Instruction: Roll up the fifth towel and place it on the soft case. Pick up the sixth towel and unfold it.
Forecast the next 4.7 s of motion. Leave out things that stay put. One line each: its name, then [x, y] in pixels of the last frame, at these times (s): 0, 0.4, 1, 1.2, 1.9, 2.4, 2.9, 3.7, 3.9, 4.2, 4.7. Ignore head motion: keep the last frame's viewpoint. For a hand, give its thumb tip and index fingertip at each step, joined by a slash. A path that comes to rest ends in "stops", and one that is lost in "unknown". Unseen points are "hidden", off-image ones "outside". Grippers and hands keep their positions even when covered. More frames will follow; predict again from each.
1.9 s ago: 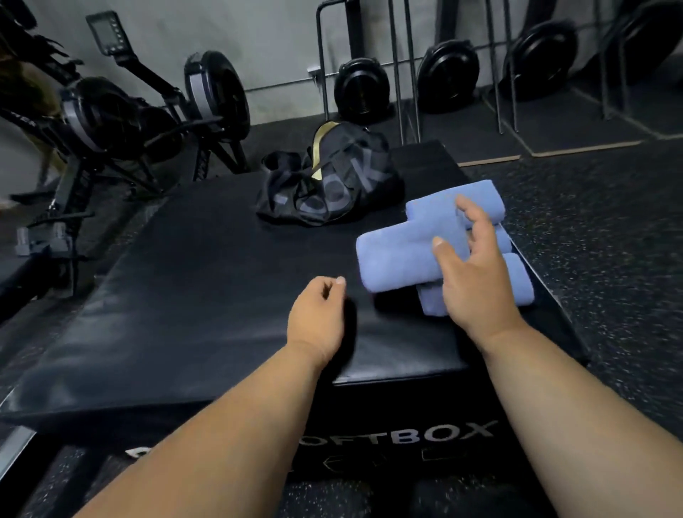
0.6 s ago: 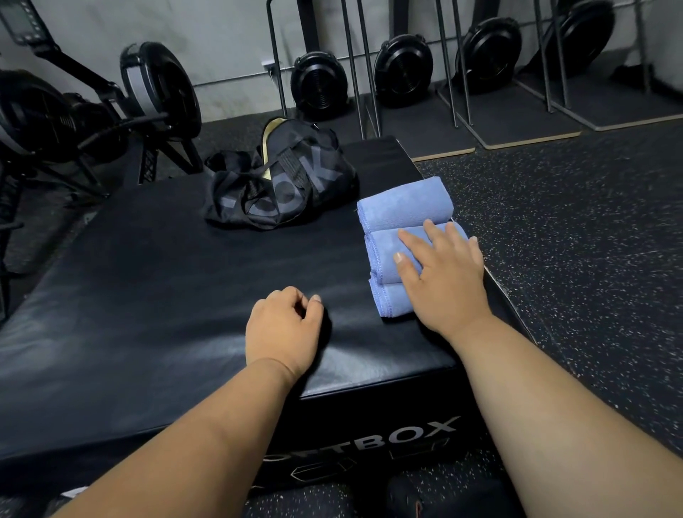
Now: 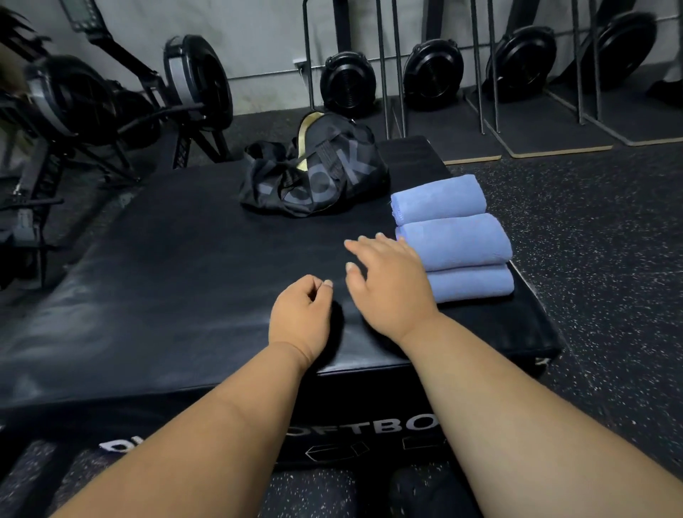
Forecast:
left hand: [323, 282]/[322, 307] [174, 396]/[175, 419] outside outside outside outside outside unknown
right hand: [353, 269]/[349, 249] [192, 340]/[185, 322] outside outside outside outside outside outside outside outside outside

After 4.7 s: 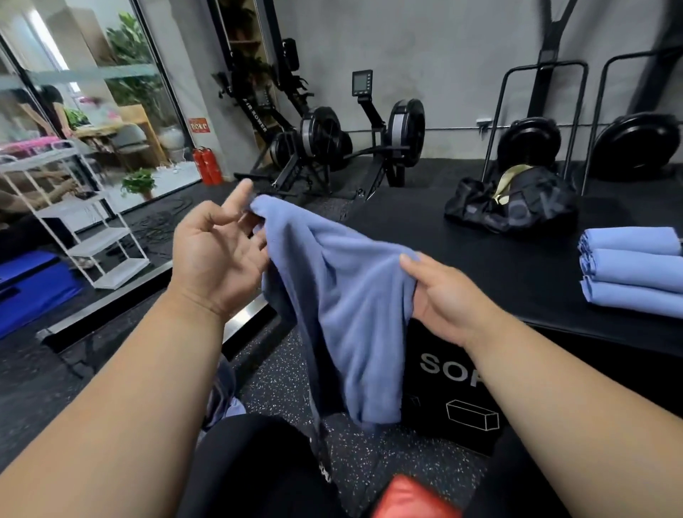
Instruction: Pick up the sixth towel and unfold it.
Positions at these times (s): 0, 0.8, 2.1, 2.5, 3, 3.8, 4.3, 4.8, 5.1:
blue Yoga Fitness towel: [344, 304] [378, 329] [398, 330] [399, 307] [411, 307] [406, 312] [372, 298] [388, 330] [401, 243]
left hand: [246, 218]/[267, 189] [297, 284]/[326, 267] [316, 298]/[343, 298] [339, 333]/[358, 349] [327, 316]/[348, 324] [333, 285]/[341, 285] [292, 251]/[295, 239] [312, 266]/[314, 267] [330, 176]/[334, 171]
right hand: [399, 263]/[382, 259] [426, 246]/[417, 251] [404, 234]/[387, 244] [397, 224]/[396, 233] [428, 209]/[424, 223] [454, 222]/[466, 226] [452, 239]/[443, 247] [468, 255]/[465, 271] [476, 156]/[470, 165]

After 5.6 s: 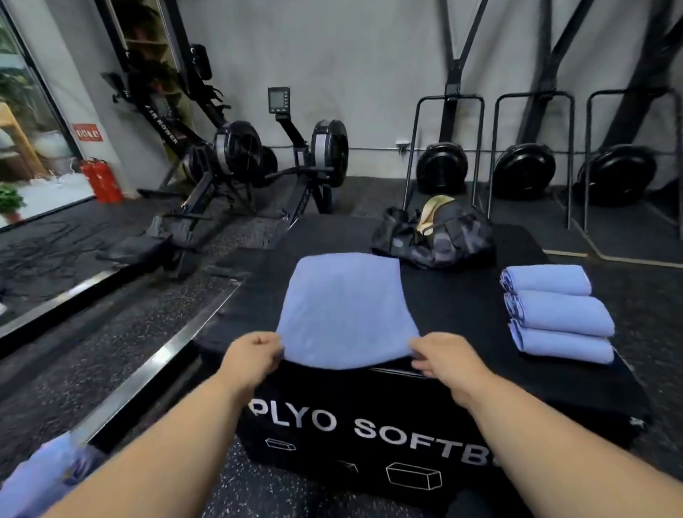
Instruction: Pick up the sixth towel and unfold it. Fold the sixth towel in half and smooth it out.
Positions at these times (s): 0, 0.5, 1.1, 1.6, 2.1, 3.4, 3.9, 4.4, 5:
blue Yoga Fitness towel: [346, 311] [346, 340] [351, 340] [352, 341] [356, 346] [353, 344] [355, 219] [367, 331] [368, 336]
left hand: [290, 353]/[285, 355] [271, 366]/[272, 357] [298, 293]/[298, 293] [299, 287]/[298, 287] [295, 329]/[293, 326] [292, 300]/[300, 308] [278, 223]/[289, 225] [291, 310]/[291, 331] [322, 293]/[314, 299]
right hand: [409, 347]/[413, 352] [416, 361]/[424, 376] [392, 291]/[396, 288] [394, 288]/[396, 288] [410, 320]/[413, 319] [405, 296]/[405, 305] [433, 204]/[433, 212] [434, 315]/[438, 327] [415, 288]/[418, 297]

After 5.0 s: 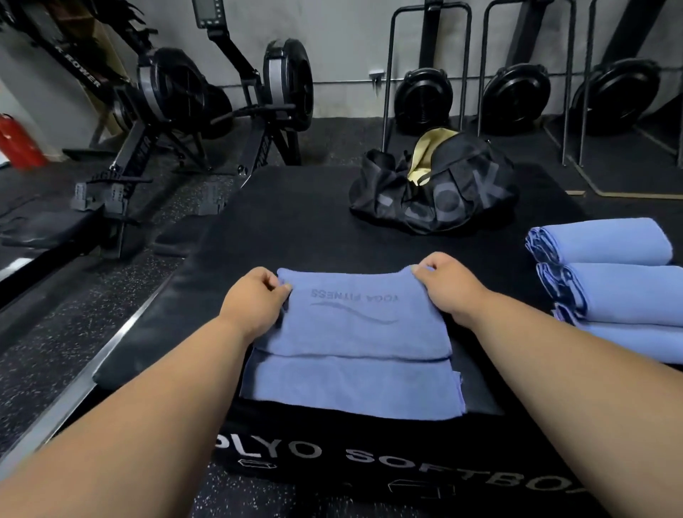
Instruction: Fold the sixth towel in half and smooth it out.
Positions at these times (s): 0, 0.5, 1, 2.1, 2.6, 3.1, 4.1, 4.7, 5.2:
blue Yoga Fitness towel: [354, 340] [356, 281] [357, 399] [356, 373] [376, 399] [394, 415] [457, 413] [456, 427] [498, 493]
left hand: [285, 284]/[273, 294] [238, 267]/[227, 291] [252, 337]/[240, 357] [299, 315]/[281, 323] [295, 373]/[299, 341] [352, 360]/[344, 326] [436, 376]/[430, 370] [346, 386]/[331, 391] [360, 475]/[374, 485]
right hand: [416, 266]/[421, 278] [462, 236]/[461, 257] [447, 320]/[450, 335] [420, 308]/[431, 311] [443, 352]/[454, 344] [469, 342]/[464, 346] [465, 321]/[462, 323] [467, 322]/[467, 322] [489, 343]/[481, 355]

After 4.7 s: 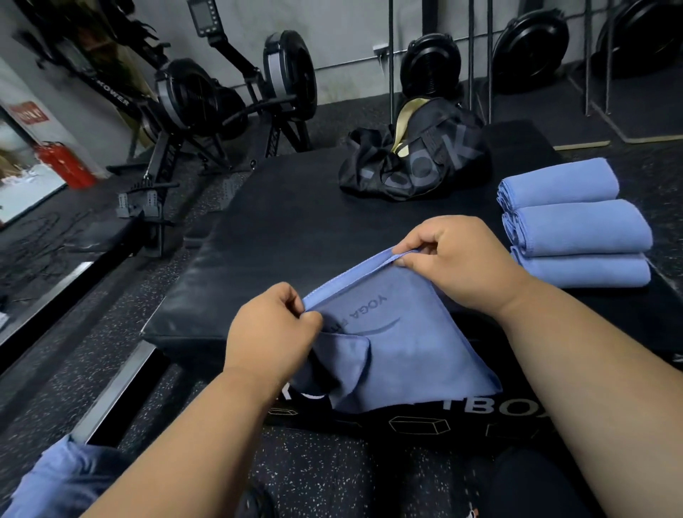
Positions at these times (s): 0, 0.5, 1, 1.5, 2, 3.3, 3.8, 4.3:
blue Yoga Fitness towel: [390, 340] [389, 364] [358, 440] outside outside outside outside outside
left hand: [307, 317]/[294, 319] [304, 366]/[312, 370] [352, 397]/[326, 407] [250, 444]/[244, 451] [183, 503]/[196, 514] outside outside outside
right hand: [397, 259]/[396, 259] [366, 257]/[360, 266] [299, 244]/[318, 258] [200, 321]/[197, 344] [266, 336]/[254, 369] [352, 443]/[347, 440] [378, 440]/[360, 412] [372, 425]/[372, 421]

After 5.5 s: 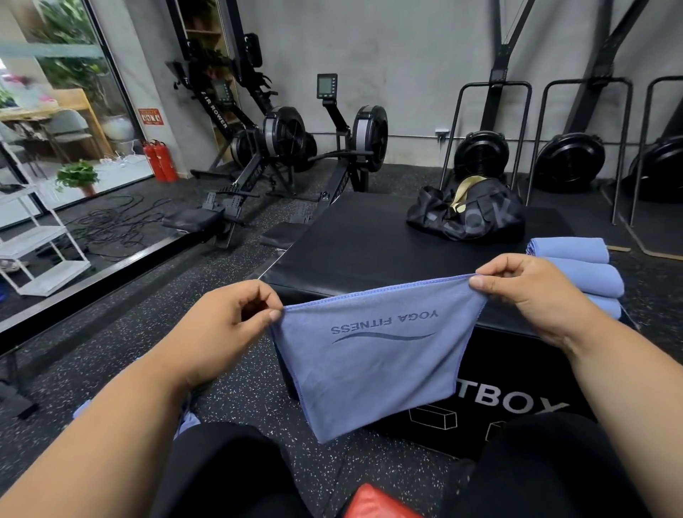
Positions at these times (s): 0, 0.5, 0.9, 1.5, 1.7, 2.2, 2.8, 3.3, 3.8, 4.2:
blue Yoga Fitness towel: [376, 352] [373, 352] [363, 352] [365, 406] [370, 392] [354, 390] [339, 383] [372, 383] stops
left hand: [275, 312]/[277, 310] [275, 302]/[269, 286] [285, 298]/[279, 288] [358, 310]/[336, 304] [352, 310]/[329, 308] [355, 326]/[332, 312] [326, 321]/[312, 310] [310, 336]/[335, 328] [321, 332]/[343, 337] [327, 325]/[331, 333]
right hand: [469, 283]/[478, 276] [465, 285]/[475, 272] [443, 293]/[448, 283] [370, 308]/[375, 303] [369, 308]/[374, 302] [395, 298]/[360, 288] [384, 356]/[383, 342] [401, 330]/[407, 333] [411, 337]/[396, 317] [404, 336]/[407, 344]

